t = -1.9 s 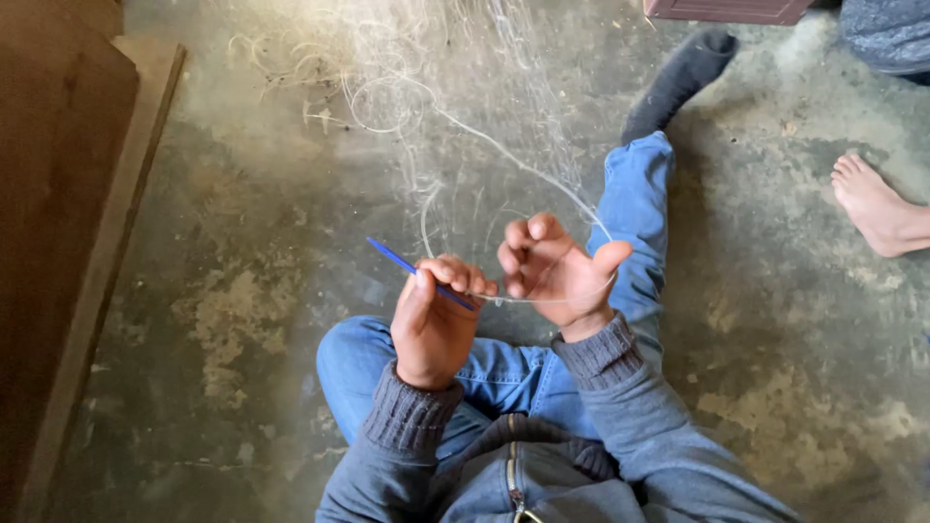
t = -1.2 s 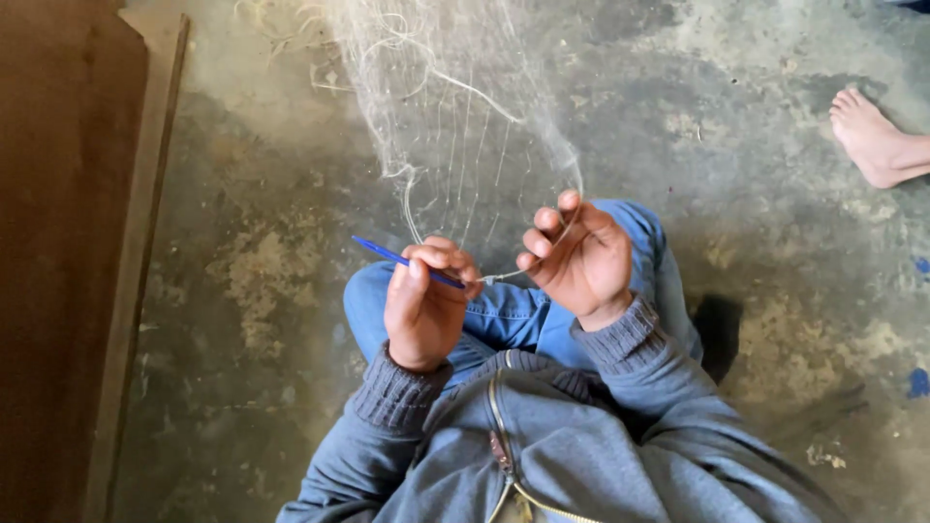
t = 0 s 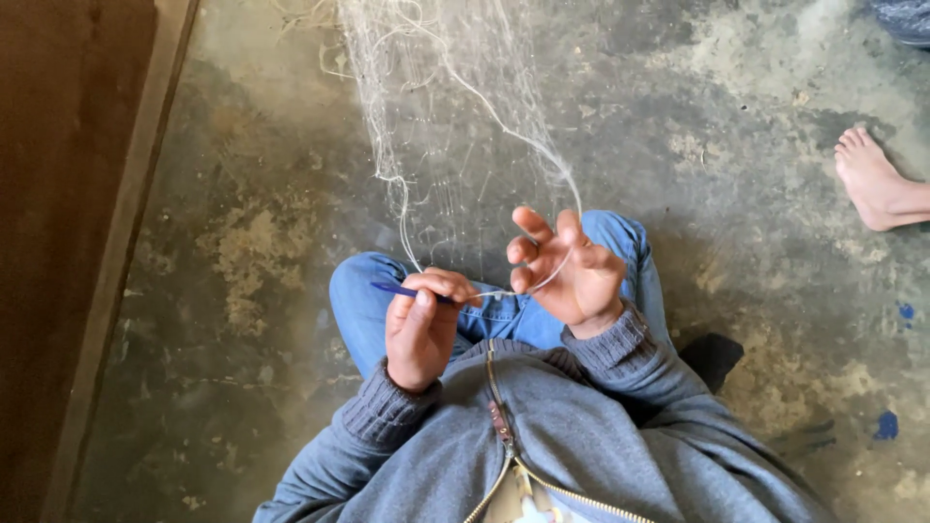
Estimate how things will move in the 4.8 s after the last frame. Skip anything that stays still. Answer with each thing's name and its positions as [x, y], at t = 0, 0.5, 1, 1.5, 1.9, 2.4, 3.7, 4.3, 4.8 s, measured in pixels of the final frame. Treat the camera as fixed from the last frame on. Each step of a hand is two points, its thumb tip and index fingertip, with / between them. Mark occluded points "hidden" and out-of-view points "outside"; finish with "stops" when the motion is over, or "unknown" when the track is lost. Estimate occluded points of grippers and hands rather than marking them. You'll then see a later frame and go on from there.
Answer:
blue netting needle: [416, 293] [396, 292] [390, 280] [415, 281] [409, 278] [411, 279] [420, 280] stops
clear fishing net with white cord: [458, 123] [465, 128] [467, 131] [479, 133] [480, 134] [487, 130] [489, 136] stops
left hand: [422, 294]/[449, 293] [407, 297]/[432, 302] [395, 281]/[420, 286] [426, 283]/[449, 290] [421, 280]/[446, 287] [425, 285]/[449, 292] [433, 283]/[457, 292] stops
right hand: [577, 255]/[572, 240] [564, 225]/[549, 212] [576, 221]/[561, 211] [589, 224]/[598, 216] [608, 212]/[596, 202] [617, 213]/[632, 216] [634, 252]/[555, 190] [633, 261]/[556, 193] [639, 266]/[585, 258]

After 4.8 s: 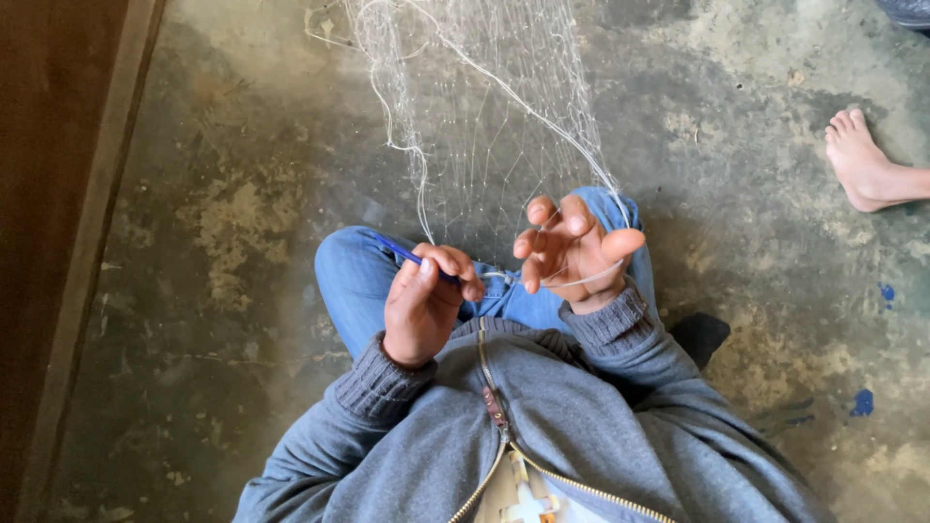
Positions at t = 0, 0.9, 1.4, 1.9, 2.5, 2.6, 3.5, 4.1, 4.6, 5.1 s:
right hand: [636, 242]/[581, 233] [645, 225]/[598, 221] [648, 217]/[599, 215] [652, 212]/[600, 212] [648, 213]/[595, 208] [650, 212]/[597, 204] [647, 207]/[594, 198] [648, 203]/[592, 189] [641, 207]/[586, 193] [646, 210]/[580, 189]

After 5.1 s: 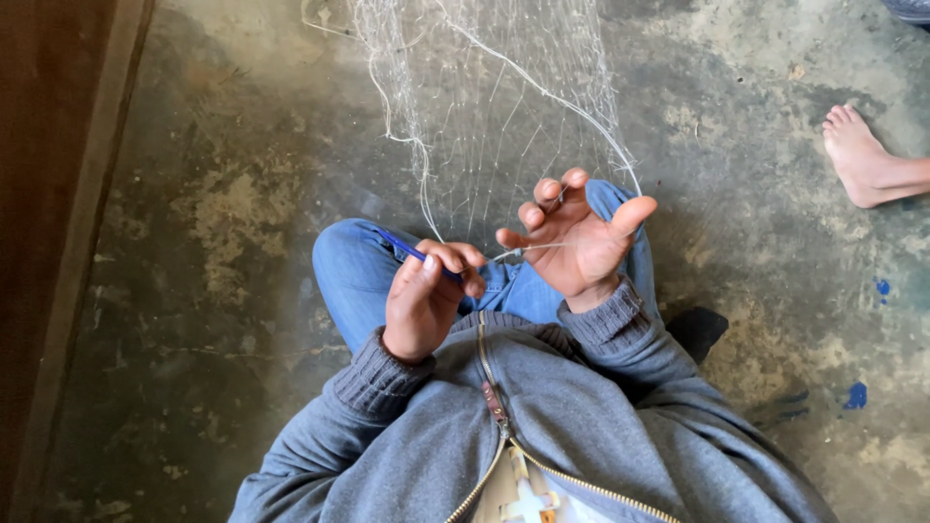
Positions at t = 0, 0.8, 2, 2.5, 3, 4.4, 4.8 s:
blue netting needle: [418, 256] [421, 253] [424, 259] [420, 259] [418, 249] [547, 244] [576, 380]
clear fishing net with white cord: [497, 102] [493, 102] [452, 104] [452, 102] [472, 96] [485, 81] [487, 84]
left hand: [433, 258]/[458, 268] [436, 258]/[461, 269] [441, 264]/[462, 272] [436, 264]/[459, 274] [433, 253]/[457, 263] [537, 231]/[551, 226] [572, 386]/[593, 390]
right hand: [648, 204]/[582, 183] [648, 224]/[565, 162] [520, 194]/[503, 181] [527, 177]/[508, 175] [576, 200]/[556, 201] [564, 236]/[554, 236] [510, 252]/[546, 224]

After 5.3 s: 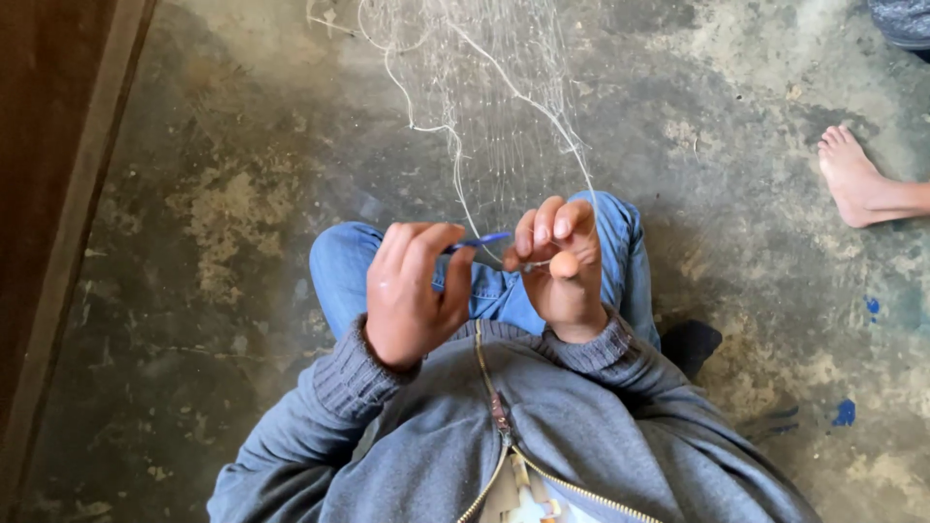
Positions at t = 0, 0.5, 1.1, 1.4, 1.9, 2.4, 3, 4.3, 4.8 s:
blue netting needle: [465, 244] [517, 256] [437, 444] [478, 428] [465, 223] [510, 268] [531, 396] [482, 223] [545, 259]
left hand: [465, 247]/[464, 227] [519, 262]/[521, 238] [442, 421]/[432, 413] [450, 451]/[490, 400] [464, 221]/[465, 212] [497, 279]/[514, 262] [506, 400]/[541, 390] [450, 215]/[486, 214] [544, 270]/[559, 236]
right hand: [573, 266]/[563, 231] [581, 247]/[541, 245] [497, 256]/[539, 248] [502, 240]/[543, 247] [541, 213]/[565, 230] [513, 229]/[537, 236] [542, 252]/[565, 238] [549, 321]/[555, 282] [547, 324]/[541, 278]

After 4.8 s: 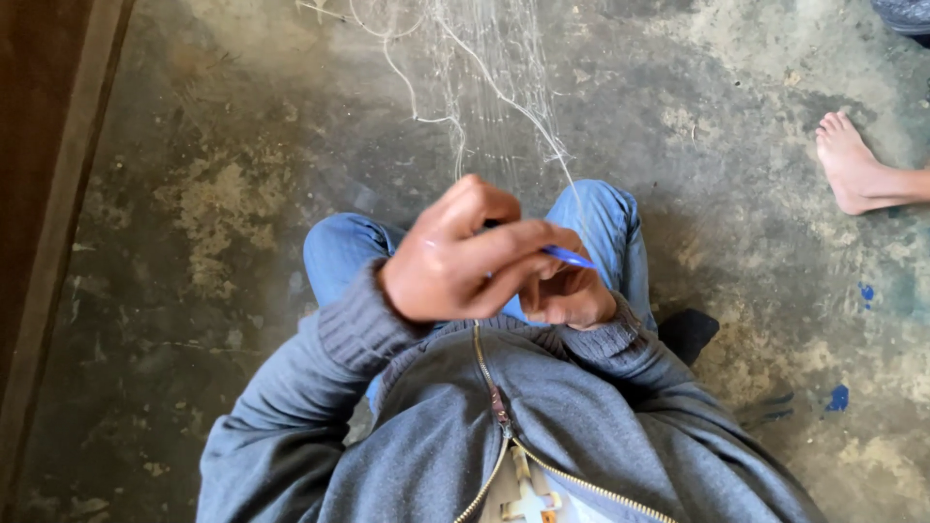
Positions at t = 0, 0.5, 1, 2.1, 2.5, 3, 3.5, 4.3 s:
blue netting needle: [545, 248] [435, 424] [450, 393] [565, 287] [599, 357] [484, 434] [513, 295] [543, 318]
clear fishing net with white cord: [494, 90] [518, 84] [518, 86] [506, 82] [516, 86] [520, 85] [517, 87] [514, 91]
left hand: [545, 260]/[560, 225] [464, 412]/[515, 412] [442, 387]/[460, 370] [553, 282]/[579, 262] [582, 347]/[596, 348] [498, 411]/[522, 384] [532, 311]/[540, 284] [565, 319]/[589, 305]
right hand: [546, 314]/[540, 268] [527, 266]/[553, 231] [595, 271]/[569, 232] [555, 283]/[558, 270] [602, 242]/[582, 235] [621, 249]/[582, 244] [633, 256]/[588, 250] [622, 261]/[580, 255]

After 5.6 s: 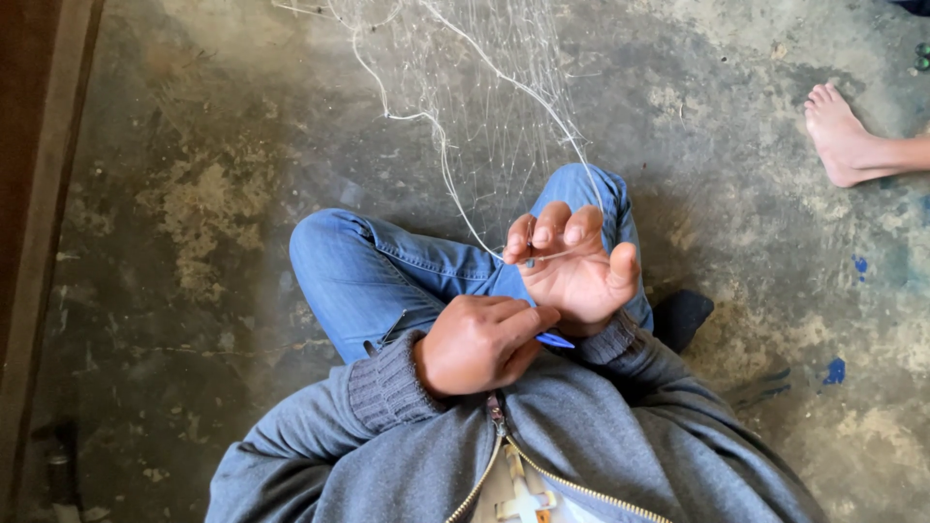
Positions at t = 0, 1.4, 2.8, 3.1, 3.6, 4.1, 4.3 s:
blue netting needle: [541, 337] [530, 352] [504, 218] [510, 219] [527, 237] [378, 232] [416, 302]
clear fishing net with white cord: [491, 87] [497, 88] [500, 83] [489, 80] [475, 76] [498, 82] [501, 82]
left hand: [537, 337]/[554, 325] [542, 346]/[565, 340] [487, 224]/[501, 217] [471, 223]/[500, 210] [521, 236]/[531, 217] [394, 238]/[383, 218] [396, 301]/[426, 294]
right hand: [633, 254]/[578, 246] [623, 243]/[582, 250] [583, 214]/[562, 244] [573, 220]/[553, 250] [540, 230]/[525, 247] [568, 228]/[547, 243] [579, 233]/[549, 244]

